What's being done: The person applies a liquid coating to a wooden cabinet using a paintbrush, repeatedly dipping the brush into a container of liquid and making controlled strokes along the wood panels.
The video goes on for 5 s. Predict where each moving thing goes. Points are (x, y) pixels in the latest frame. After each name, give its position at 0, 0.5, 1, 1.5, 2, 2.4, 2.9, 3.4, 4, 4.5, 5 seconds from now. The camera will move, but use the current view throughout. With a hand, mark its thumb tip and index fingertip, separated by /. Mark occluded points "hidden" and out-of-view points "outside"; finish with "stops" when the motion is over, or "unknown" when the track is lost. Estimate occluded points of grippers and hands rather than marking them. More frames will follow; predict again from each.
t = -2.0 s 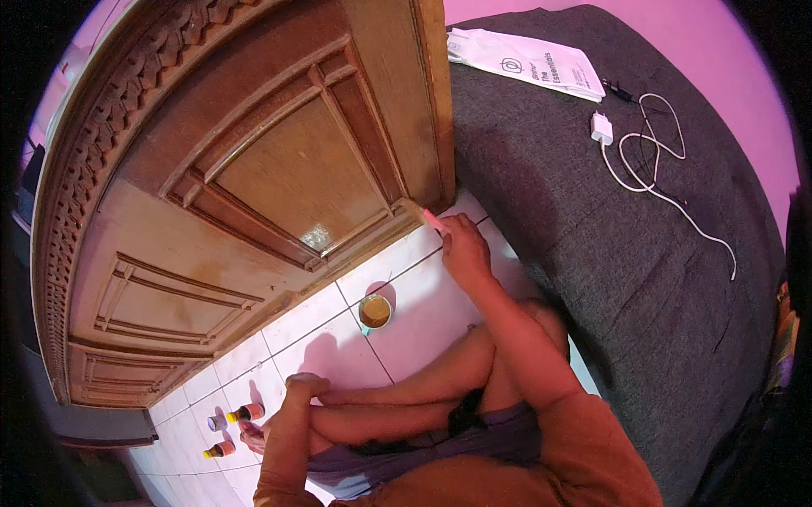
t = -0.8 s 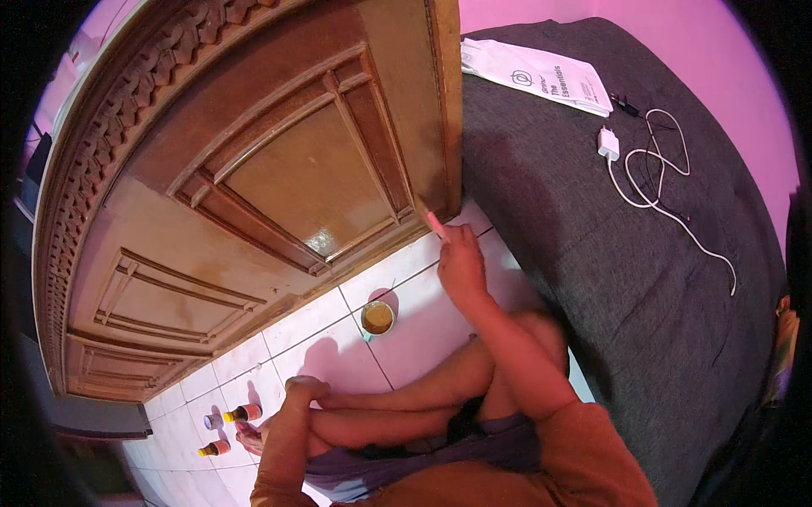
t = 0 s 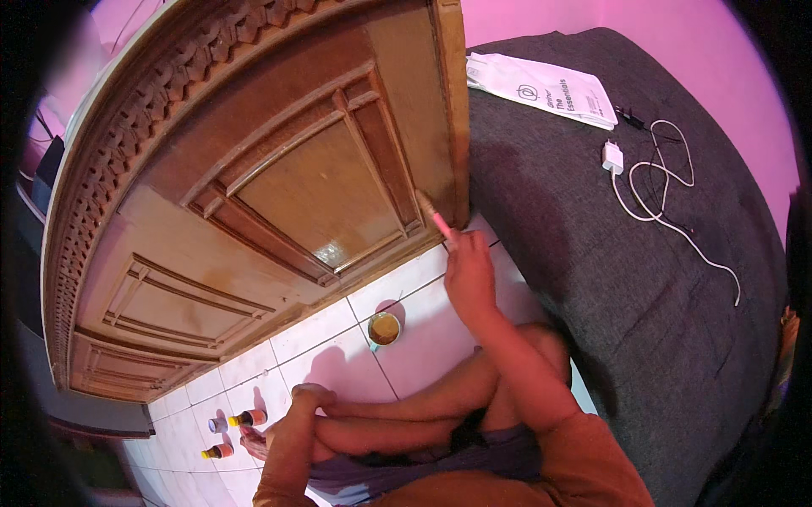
pink-handled paintbrush: (438, 219) (442, 208) (442, 199) (440, 192) (434, 182) (410, 170) (405, 121) (403, 113) (424, 95) (424, 104) (385, 101)
left hand: (331, 397)/(322, 396) (334, 396)/(324, 395) (332, 396)/(325, 386) (341, 393)/(329, 389) (341, 390)/(329, 391) (341, 390)/(330, 390) (340, 391)/(332, 388) (340, 389)/(333, 387) (340, 387)/(334, 385) (326, 372)/(333, 359) unknown
right hand: (455, 252)/(453, 234) (456, 247)/(455, 227) (452, 239)/(454, 219) (448, 234)/(452, 212) (446, 222)/(448, 201) (435, 213)/(437, 187) (430, 175)/(430, 146) (438, 153)/(436, 127) (473, 122)/(464, 104) (475, 128)/(467, 109) (454, 121)/(431, 94)

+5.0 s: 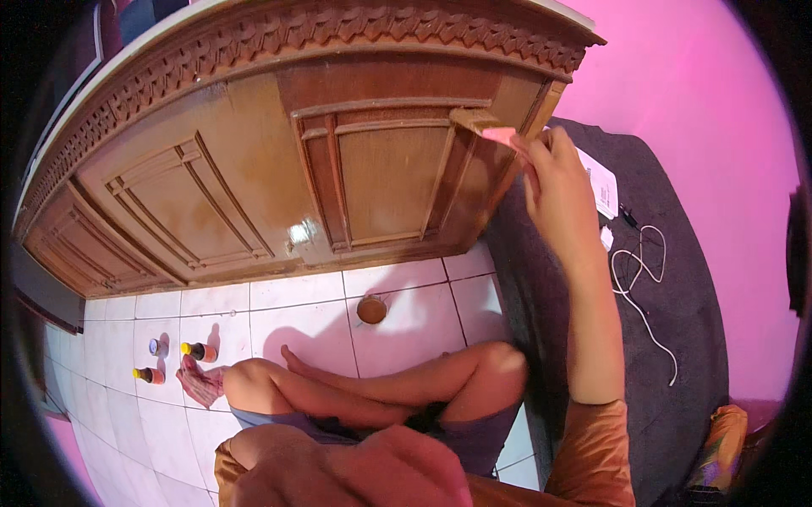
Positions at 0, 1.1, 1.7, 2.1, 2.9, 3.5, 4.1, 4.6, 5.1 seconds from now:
pink-handled paintbrush: (496, 133) (494, 142) (468, 137) (440, 146) (400, 144) (372, 143) (336, 148) (334, 170) (318, 145)
right hand: (532, 168)/(527, 145) (505, 184)/(506, 160) (467, 187)/(472, 166) (438, 193)/(445, 171) (396, 192)/(402, 167) (368, 194)/(375, 168) (334, 202)/(340, 176) (329, 213)/(335, 188) (317, 195)/(320, 171)

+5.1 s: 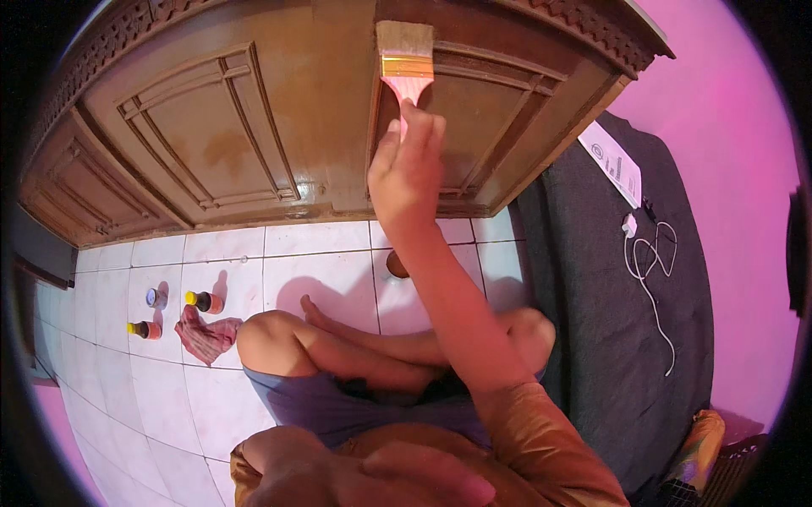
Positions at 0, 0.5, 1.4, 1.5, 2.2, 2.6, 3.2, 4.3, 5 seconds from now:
pink-handled paintbrush: (407, 77) (455, 91) (442, 37) (458, 60) (492, 70) (518, 63) (535, 69) (562, 74) (578, 90)
left hand: outside (271, 420)/(336, 354) (377, 313)/(389, 305) (375, 313)/(389, 305) (412, 364)/(392, 353) (421, 352)/(414, 341) unknown
right hand: (395, 130)/(406, 104) (484, 128)/(484, 107) (481, 45)/(479, 36) (497, 65)/(494, 53) (525, 81)/(522, 71) (552, 80)/(548, 71) (565, 89)/(562, 79) (588, 87)/(585, 78) (605, 100)/(603, 94)

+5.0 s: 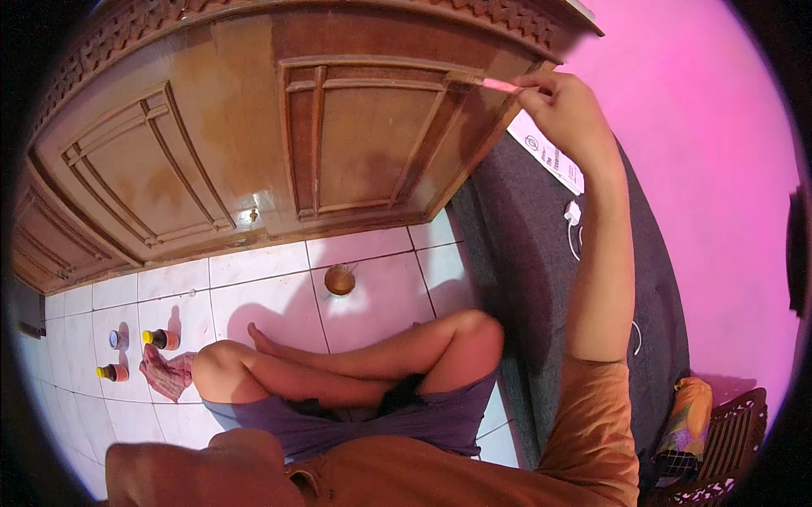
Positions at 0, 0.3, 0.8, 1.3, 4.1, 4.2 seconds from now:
pink-handled paintbrush: (492, 84) (488, 90) (472, 100) (431, 119) (352, 124) (352, 119)
right hand: (521, 90)/(521, 84) (521, 102)/(518, 91) (496, 126)/(499, 113) (438, 152)/(443, 131) (354, 166)/(360, 141) (353, 165)/(358, 140)

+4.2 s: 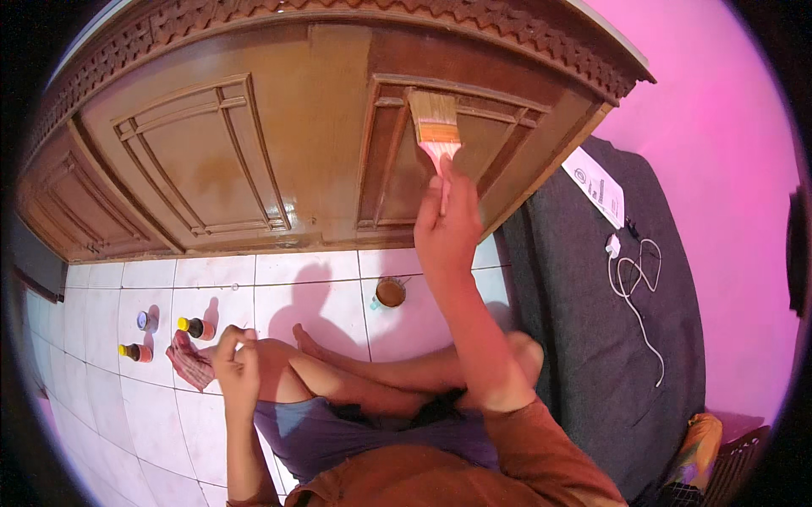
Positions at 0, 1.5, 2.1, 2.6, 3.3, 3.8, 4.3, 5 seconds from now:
pink-handled paintbrush: (439, 142) (507, 118) (533, 121) (552, 147) (563, 133) (548, 158) (518, 193) (490, 250)
left hand: (250, 337)/(254, 348) (280, 340)/(270, 342) (285, 341)/(271, 341) (284, 340)/(269, 338) (281, 339)/(268, 338) (283, 339)/(268, 338) (301, 341)/(277, 333) (321, 331)/(298, 321)
right hand: (436, 185)/(443, 163) (538, 132)/(535, 123) (561, 134)/(558, 126) (578, 154)/(574, 147) (588, 151)/(584, 142) (545, 190)/(550, 175) (515, 227)/(520, 212) (487, 274)/(492, 267)

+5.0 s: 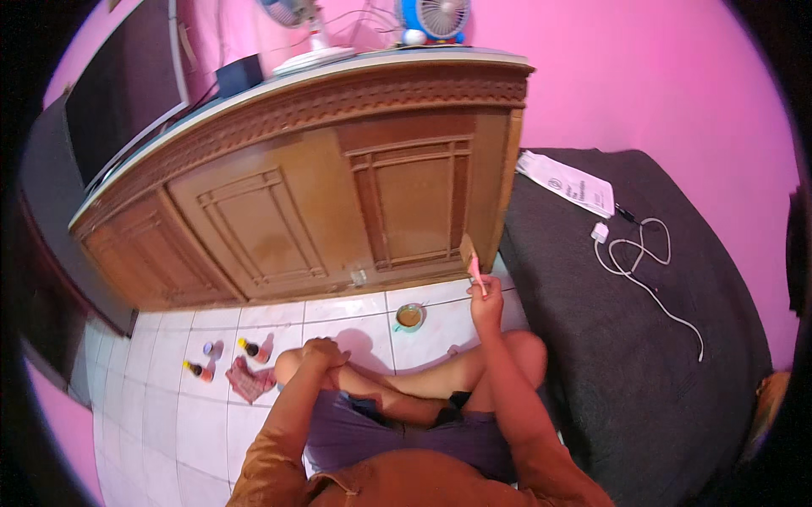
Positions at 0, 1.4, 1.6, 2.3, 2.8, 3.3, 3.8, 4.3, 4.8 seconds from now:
pink-handled paintbrush: (473, 264) (405, 296) (404, 300) (408, 301) (425, 303) (430, 302) stops
left hand: (350, 353)/(333, 350) (366, 366)/(353, 366) (366, 363)/(350, 368) (364, 363)/(344, 372) (364, 363)/(342, 373) (367, 361)/(345, 370) (365, 361)/(343, 372) (366, 363)/(346, 372) (366, 358)/(351, 364)
right hand: (475, 283)/(479, 277) (406, 290)/(417, 295) (401, 296)/(413, 301) (407, 292)/(417, 300) (437, 286)/(437, 296) (447, 288)/(444, 296) stops

